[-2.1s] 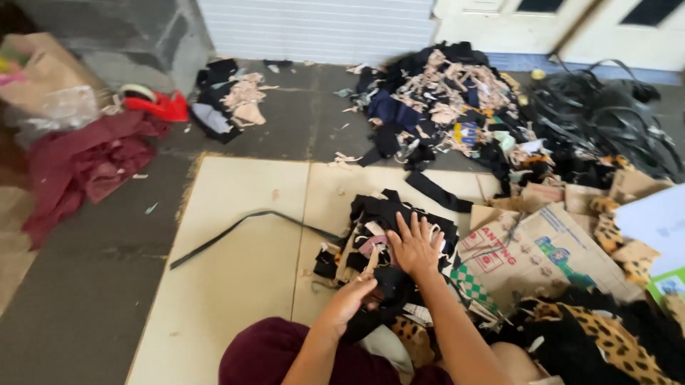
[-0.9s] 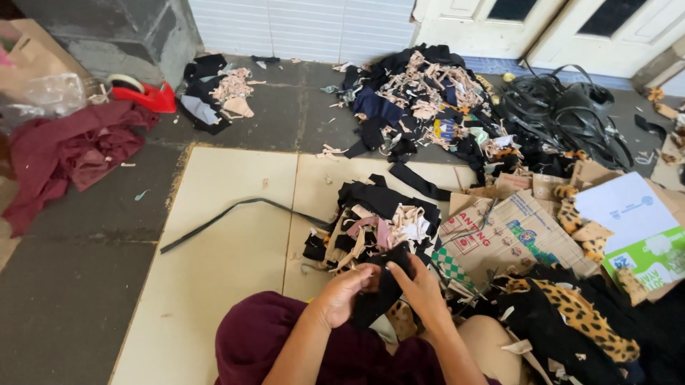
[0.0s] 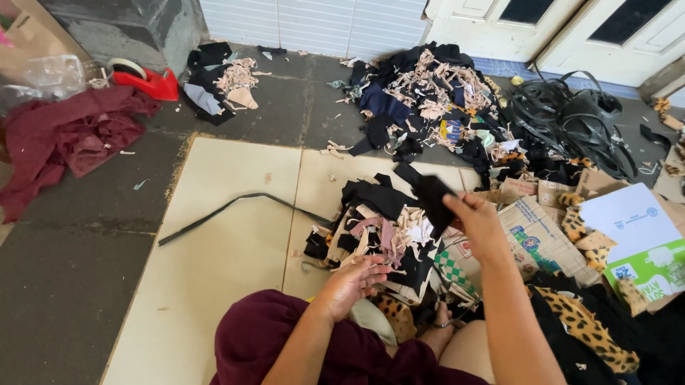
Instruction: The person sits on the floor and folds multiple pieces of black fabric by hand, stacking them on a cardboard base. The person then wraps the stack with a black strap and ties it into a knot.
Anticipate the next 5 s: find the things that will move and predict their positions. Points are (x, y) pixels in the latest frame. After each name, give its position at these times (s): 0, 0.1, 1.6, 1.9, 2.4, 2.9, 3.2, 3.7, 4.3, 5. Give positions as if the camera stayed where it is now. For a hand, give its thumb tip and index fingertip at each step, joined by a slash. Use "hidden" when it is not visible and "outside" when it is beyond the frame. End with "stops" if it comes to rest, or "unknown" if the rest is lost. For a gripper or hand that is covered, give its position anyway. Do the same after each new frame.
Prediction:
black fabric piece: (435, 203) (425, 198) (422, 230) stops
black fabric piece: hidden hidden hidden (555, 346) (445, 332) (424, 335) (411, 293) (364, 231) (367, 223) (362, 235)
left hand: (368, 260)/(380, 260) (367, 260)/(379, 259) (499, 334)/(495, 296) (511, 350)/(505, 315) (430, 295)/(453, 312) (412, 335)/(418, 309) (398, 310)/(399, 291) (344, 261)/(333, 242) (367, 276)/(354, 246) (491, 343)/(492, 311)
right hand: (450, 201)/(445, 197) (448, 194)/(451, 201) (520, 341)/(556, 314) (586, 364)/(588, 352) (469, 320)/(462, 300) (433, 321)/(431, 303) (405, 275)/(419, 270) (378, 216)/(392, 201) (364, 239)/(373, 217) (552, 343)/(558, 341)

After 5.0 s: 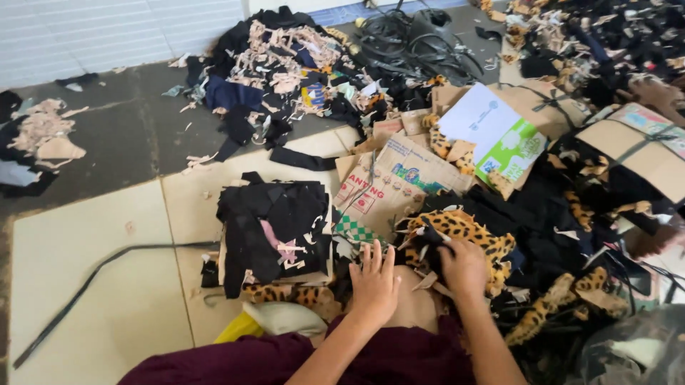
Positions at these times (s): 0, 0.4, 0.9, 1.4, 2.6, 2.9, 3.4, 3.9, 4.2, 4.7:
black fabric piece: (431, 248) (474, 225) (361, 276) (303, 285) (277, 236) (291, 239) (291, 239) (291, 239) (291, 239) hidden
cardboard with green checks and red lettering: (377, 192) (377, 192) (377, 192) (377, 192) (377, 192) (377, 192) (376, 181) (452, 131) (382, 135) (290, 217)
left hand: (397, 278)/(389, 249) (408, 271)/(396, 239) (367, 295)/(364, 304) (296, 283)/(286, 272) (284, 263)/(267, 244) (334, 245)/(313, 219) (390, 233)/(376, 211) (377, 238)/(363, 218) (285, 230)/(271, 211) (258, 243)/(241, 225)
right hand: (444, 250)/(448, 245) (492, 237)/(503, 226) (396, 259)/(396, 233) (328, 275)/(328, 268) (273, 245)/(272, 221) (324, 227)/(327, 200) (398, 196)/(414, 177) (492, 166)/(495, 168) (411, 183)/(416, 184) (329, 236)/(332, 236)

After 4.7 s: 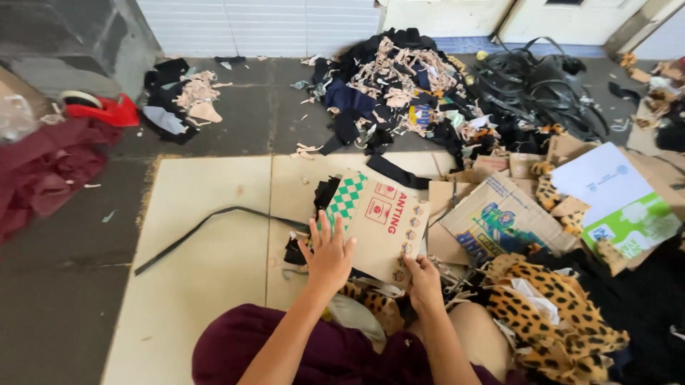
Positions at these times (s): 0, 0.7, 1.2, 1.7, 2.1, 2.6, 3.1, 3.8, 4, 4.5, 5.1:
long black strap: (236, 207) (236, 207) (236, 207) (246, 207) (251, 200) (246, 208) stops
narrow black fabric strip: hidden hidden hidden hidden hidden hidden (435, 288) (488, 253) (451, 263) (404, 255) (353, 219)
left hand: (350, 237)/(339, 217) (365, 231)/(354, 215) (362, 238)/(350, 220) (372, 253)/(362, 231) (374, 245)/(364, 229) (373, 248)/(361, 233) (371, 247)/(359, 234) (368, 248)/(358, 232) (387, 254)/(382, 233) (399, 265)/(394, 272) (358, 218)/(348, 215)
right hand: (407, 254)/(408, 255) (360, 224)/(358, 210) (356, 221)/(355, 208) (440, 259)/(439, 244) (566, 278)/(585, 270) (420, 294)/(432, 303) (435, 290)/(447, 292) (505, 258)/(507, 259) (465, 255)/(468, 253) (490, 251)/(479, 249) (418, 273)/(431, 252)

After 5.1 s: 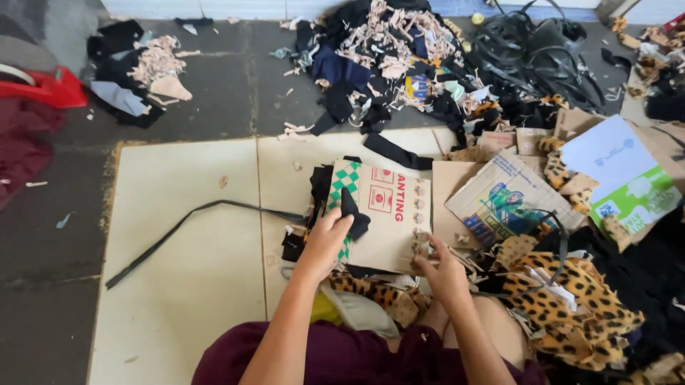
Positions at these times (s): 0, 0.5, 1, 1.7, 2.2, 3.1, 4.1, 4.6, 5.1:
long black strap: (222, 201) (222, 201) (222, 201) (222, 201) (222, 201) (222, 201) (237, 216) (270, 210) (274, 207)
narrow black fabric strip: (353, 216) (389, 240) (396, 221) (380, 205) (385, 203) (371, 213) stops
bunch of black fabric: hidden hidden hidden hidden hidden (639, 301) (639, 301) (639, 301) (594, 284)
left hand: (358, 214)/(343, 208) (382, 237)/(383, 233) (380, 241)/(379, 234) (335, 223)/(332, 213) (343, 216)/(337, 203) (396, 269)/(391, 237) (479, 301)/(478, 272) (522, 307)/(515, 281) (526, 314)/(516, 293)
right hand: (416, 260)/(428, 238) (391, 220)/(385, 206) (439, 208)/(435, 177) (415, 196)/(417, 195) (346, 221)/(353, 199) (407, 312)/(403, 303) (556, 327)/(568, 309) (546, 304)/(570, 287) (575, 298)/(582, 303)

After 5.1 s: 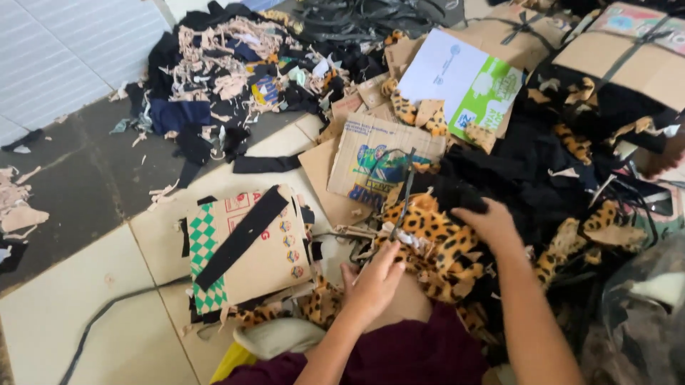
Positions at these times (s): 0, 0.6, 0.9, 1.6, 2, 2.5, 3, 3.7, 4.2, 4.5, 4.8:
long black strap: (116, 299) (116, 301) (110, 306) (104, 310) stops
long black fabric piece: hidden hidden (442, 235) (415, 251) (299, 319) (277, 338) (239, 292) (220, 305) (195, 282) (107, 307) (176, 268)
bunch of black fabric: (462, 195) (446, 224) (436, 243) (423, 246) stops
left hand: (400, 262)/(397, 242) (371, 282)/(372, 264) (360, 282)/(360, 265) (317, 289)/(314, 264) (256, 330)/(285, 308) (229, 346)/(260, 306) (241, 327)/(222, 279) (217, 315)/(196, 278) (216, 320)/(196, 282) (216, 317)/(209, 302) (186, 319)/(181, 312)
right hand: (458, 214)/(471, 213) (427, 279)/(426, 252) (453, 269)/(452, 256) (424, 233)/(407, 224) (309, 279)/(306, 275) (299, 330)/(289, 286) (236, 303)/(207, 259) (229, 304)/(216, 302) (160, 267)/(158, 259) (82, 274)/(86, 267) (158, 225)/(162, 222)

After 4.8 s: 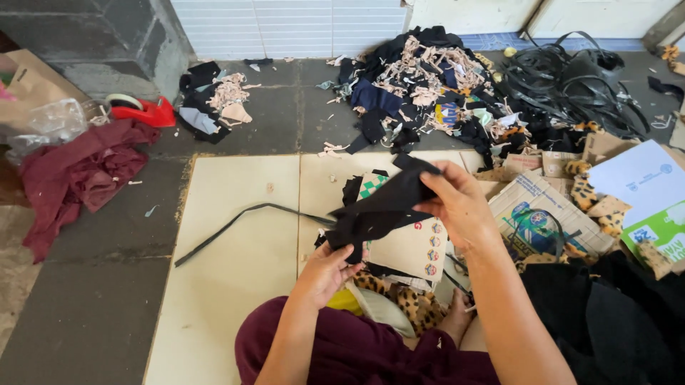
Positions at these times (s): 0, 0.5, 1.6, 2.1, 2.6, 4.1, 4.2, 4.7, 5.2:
long black fabric piece: (383, 209) (402, 216) (403, 213) (397, 219) stops
black fabric piece: (623, 326) (623, 326) (623, 326) (623, 326) (644, 337) (434, 284) (441, 258) (428, 244) (423, 235)
left hand: (356, 249)/(350, 242) (372, 246)/(362, 235) (379, 240)/(365, 230) (410, 265)/(398, 241) (449, 289)/(436, 261) (418, 283)/(428, 278) (425, 264)/(424, 257) (406, 262)/(404, 249) (412, 260)/(402, 241)
right hand: (423, 173)/(422, 173) (443, 199)/(448, 198) (372, 232)/(374, 212) (480, 259)/(495, 240) (604, 339)/(611, 325) (463, 276)/(430, 279) (451, 247)/(456, 233) (441, 237)/(448, 228) (398, 249)/(406, 221)

